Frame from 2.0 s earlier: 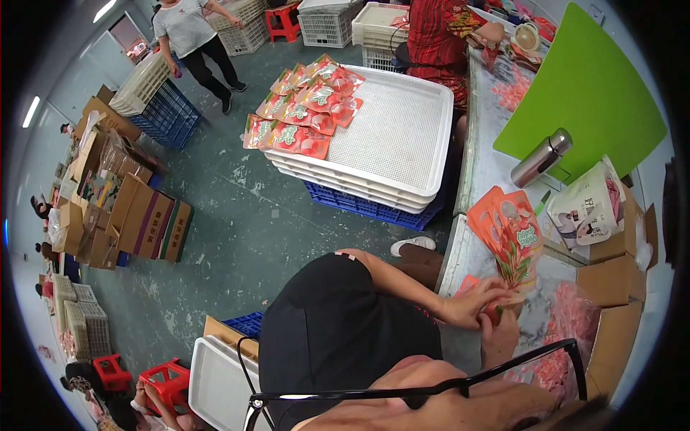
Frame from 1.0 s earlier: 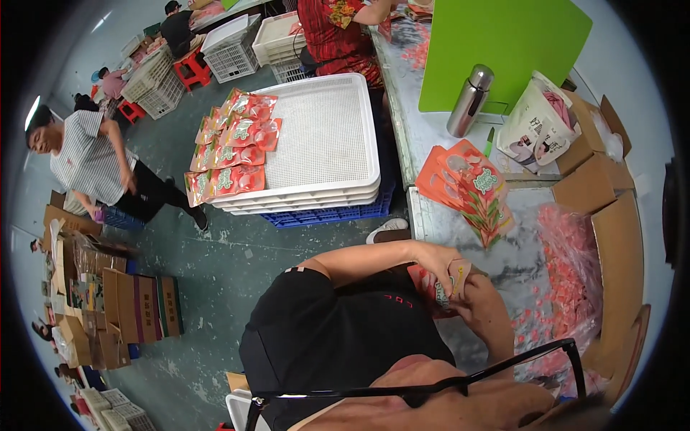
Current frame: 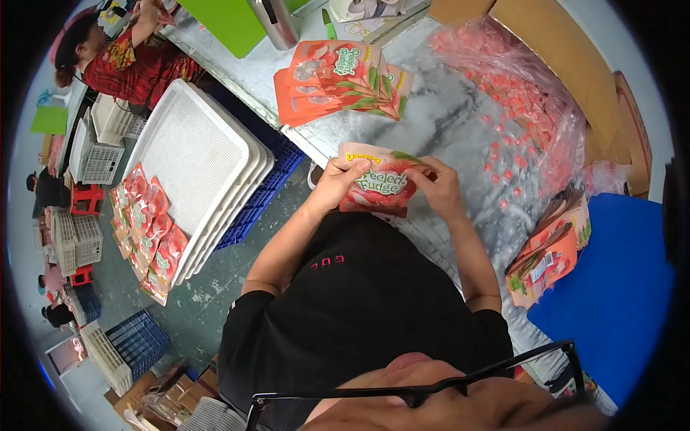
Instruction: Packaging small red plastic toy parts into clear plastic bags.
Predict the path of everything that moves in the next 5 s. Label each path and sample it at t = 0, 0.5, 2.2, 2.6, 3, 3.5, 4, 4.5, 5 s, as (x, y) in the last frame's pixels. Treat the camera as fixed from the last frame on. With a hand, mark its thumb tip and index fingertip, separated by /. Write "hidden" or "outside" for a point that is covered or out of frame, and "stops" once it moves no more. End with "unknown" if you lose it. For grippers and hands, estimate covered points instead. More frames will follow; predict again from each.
red Peeled Fudge pouch: (378, 181) (381, 179) (340, 166) (161, 242) (169, 241) stops
red Peeled Fudge pouch: (334, 64) (334, 64) (334, 64) (334, 64) (335, 64) (334, 64) (372, 134) (378, 183) (394, 177)
left hand: (367, 166)/(377, 161) (372, 159)/(377, 155) (314, 144)/(321, 144) (151, 242)/(147, 259) (367, 77)/(355, 72) (361, 83)/(346, 79) (382, 135)/(368, 133) (398, 175)/(400, 162) (385, 198)/(404, 165)
right hand: (405, 175)/(406, 168) (404, 165)/(399, 158) (372, 138)/(367, 135) (458, 153)/(455, 148) (476, 177)/(483, 171) (462, 172)/(466, 166) (389, 166)/(395, 147) (380, 193)/(384, 187) (447, 154)/(458, 143)

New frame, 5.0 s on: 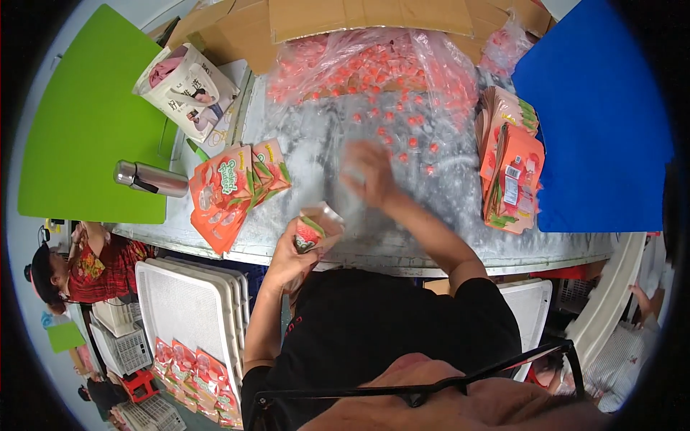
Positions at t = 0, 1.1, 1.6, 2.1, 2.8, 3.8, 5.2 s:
red Peeled Fudge pouch: (314, 236) (277, 241) (280, 238) (297, 233) (289, 224) (284, 234) (309, 229)
handful of small red wrapped pieces: hidden (347, 186) (325, 193) (317, 187) hidden hidden hidden
handful of small red wrapped pieces: hidden hidden hidden hidden (407, 128) (382, 181) (380, 187)
left hand: (321, 257)/(317, 219) (288, 257)/(273, 229) (294, 255)/(269, 224) (317, 243)/(290, 209) (306, 240)/(277, 211) (303, 246)/(275, 222) (331, 242)/(300, 207)
right hand: (342, 182)/(344, 164) (363, 204)/(359, 181) (325, 217)/(316, 201) (313, 182)/(308, 179) (365, 150)/(376, 123) (421, 169)/(420, 152) (364, 193)/(365, 186)

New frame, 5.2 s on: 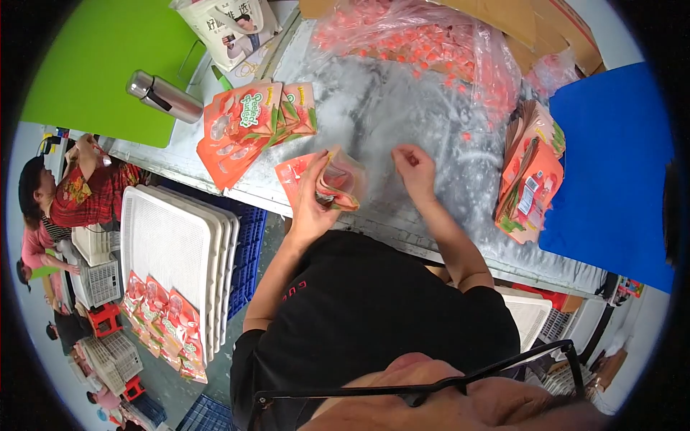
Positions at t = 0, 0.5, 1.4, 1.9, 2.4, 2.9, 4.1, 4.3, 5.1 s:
red Peeled Fudge pouch: (328, 181) (334, 177) (334, 166) (329, 192) (290, 188) (290, 188) (306, 183) (329, 178) (322, 176)
handful of small red wrapped pieces: (408, 158) (355, 158) hidden hidden hidden hidden hidden hidden hidden
handful of small red wrapped pieces: hidden hidden hidden (424, 65) (392, 113) (392, 127) (383, 138) (398, 137) (321, 173)
left hand: (346, 200)/(326, 155) (352, 197)/(331, 151) (355, 185)/(320, 144) (349, 209)/(305, 156) (311, 203)/(272, 166) (308, 204)/(278, 177) (322, 201)/(295, 165) (340, 195)/(312, 151) (342, 187)/(300, 148)
right hand: (390, 160)/(392, 153) (370, 152)/(353, 145) (348, 193)/(334, 183) (406, 64)/(415, 51) (403, 111)/(401, 93) (393, 108)/(390, 90) (372, 149)/(369, 132) (379, 146)/(382, 137) (319, 189)/(316, 147)

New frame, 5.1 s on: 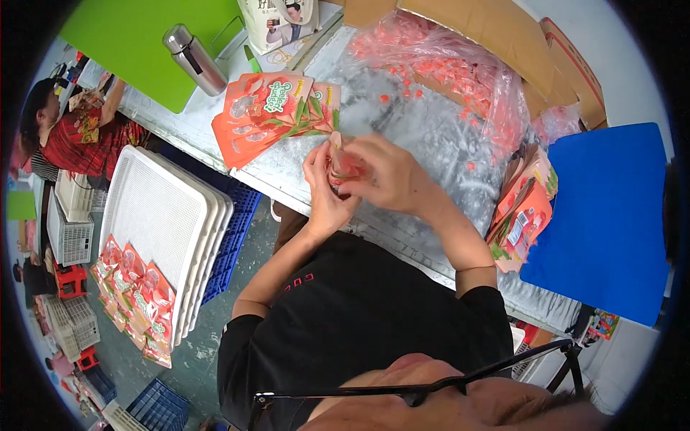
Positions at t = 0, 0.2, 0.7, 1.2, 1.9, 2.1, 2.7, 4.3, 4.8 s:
red Peeled Fudge pouch: (345, 172) (345, 176) (345, 201) (345, 179) (342, 207) (353, 192) (343, 189) (337, 178) (195, 181)
left hand: (355, 188)/(328, 142) (363, 195)/(329, 143) (341, 219)/(352, 191) (342, 192)/(348, 166) (343, 210)/(344, 176) (341, 206)/(342, 170) (332, 168)/(338, 160) (314, 154)/(320, 160) (168, 203)/(174, 196)
right hand: (347, 182)/(351, 142) (351, 188)/(348, 175) (361, 199)/(357, 195) (359, 163)/(351, 151) (367, 195)/(357, 181) (363, 193)/(356, 173) (363, 164)/(357, 160) (353, 146)/(349, 144) (317, 64)/(316, 62)

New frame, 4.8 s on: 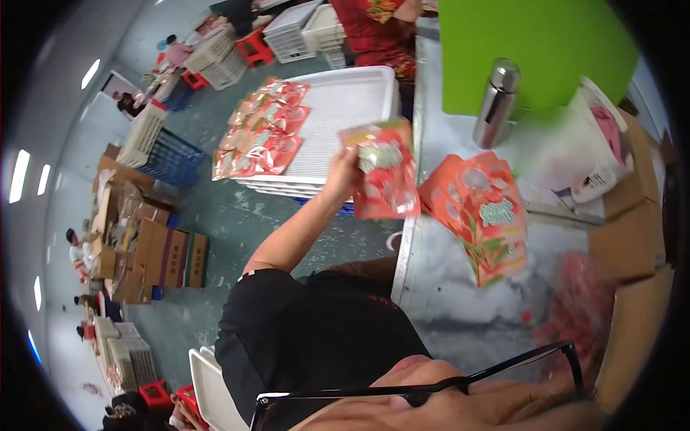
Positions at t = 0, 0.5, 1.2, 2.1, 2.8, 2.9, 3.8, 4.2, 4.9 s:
red Peeled Fudge pouch: (382, 169) (237, 151) (257, 160) stops
red Peeled Fudge pouch: (489, 203) (489, 203) (487, 200) (418, 279) (396, 291) (395, 288) (397, 274) (395, 265) (412, 285)
handful of small red wrapped pieces: hidden hidden hidden (476, 338) (476, 338) (479, 338) (445, 320) (445, 313) (451, 331)
left hand: (352, 146)/(362, 148) (235, 134)/(230, 134) (496, 227)/(493, 221) (432, 304)/(426, 301) (389, 304)/(430, 298) (391, 300)/(432, 291) (385, 279)/(422, 268) (383, 271)/(419, 256) (405, 299)/(443, 284)
right hand: (539, 223)/(541, 220) (559, 320)/(569, 318) (481, 341)/(507, 339) (395, 304)/(405, 304) (419, 319)/(446, 313) (433, 313)/(463, 311) (463, 356)/(484, 341) (427, 319)/(456, 314) (468, 332)/(458, 324)

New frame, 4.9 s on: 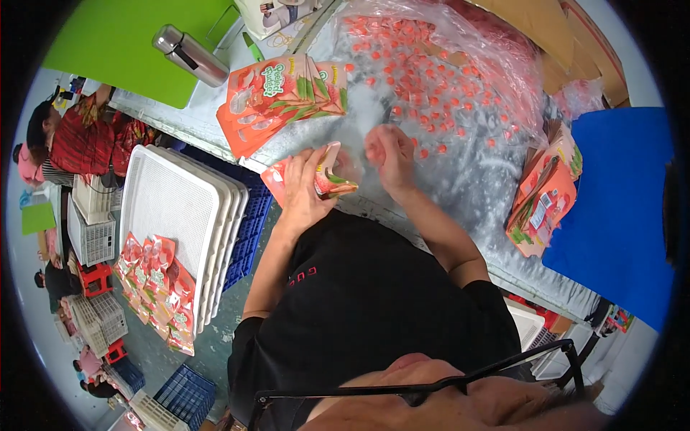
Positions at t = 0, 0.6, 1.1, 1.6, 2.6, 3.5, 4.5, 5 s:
red Peeled Fudge pouch: (317, 178) (335, 168) (319, 167) (310, 165) (294, 168) (308, 160) (340, 161) (324, 159)
handful of small red wrapped pieces: (376, 149) (360, 155) hidden hidden hidden hidden hidden hidden
handful of small red wrapped pieces: hidden hidden (392, 116) (374, 144) (364, 139) (353, 151) (349, 148) hidden
left hand: (333, 190)/(323, 146) (353, 189)/(333, 139) (330, 179)/(301, 138) (324, 179)/(290, 142) (312, 177)/(275, 144) (321, 178)/(294, 135) (352, 176)/(327, 128) (338, 174)/(306, 134)
right hand: (382, 131)/(371, 140) (369, 130)/(359, 128) (370, 133)/(375, 114) (405, 120)/(395, 107) (362, 174)/(356, 138) (348, 157)/(348, 154) (366, 129)/(342, 130) (398, 134)/(404, 117)

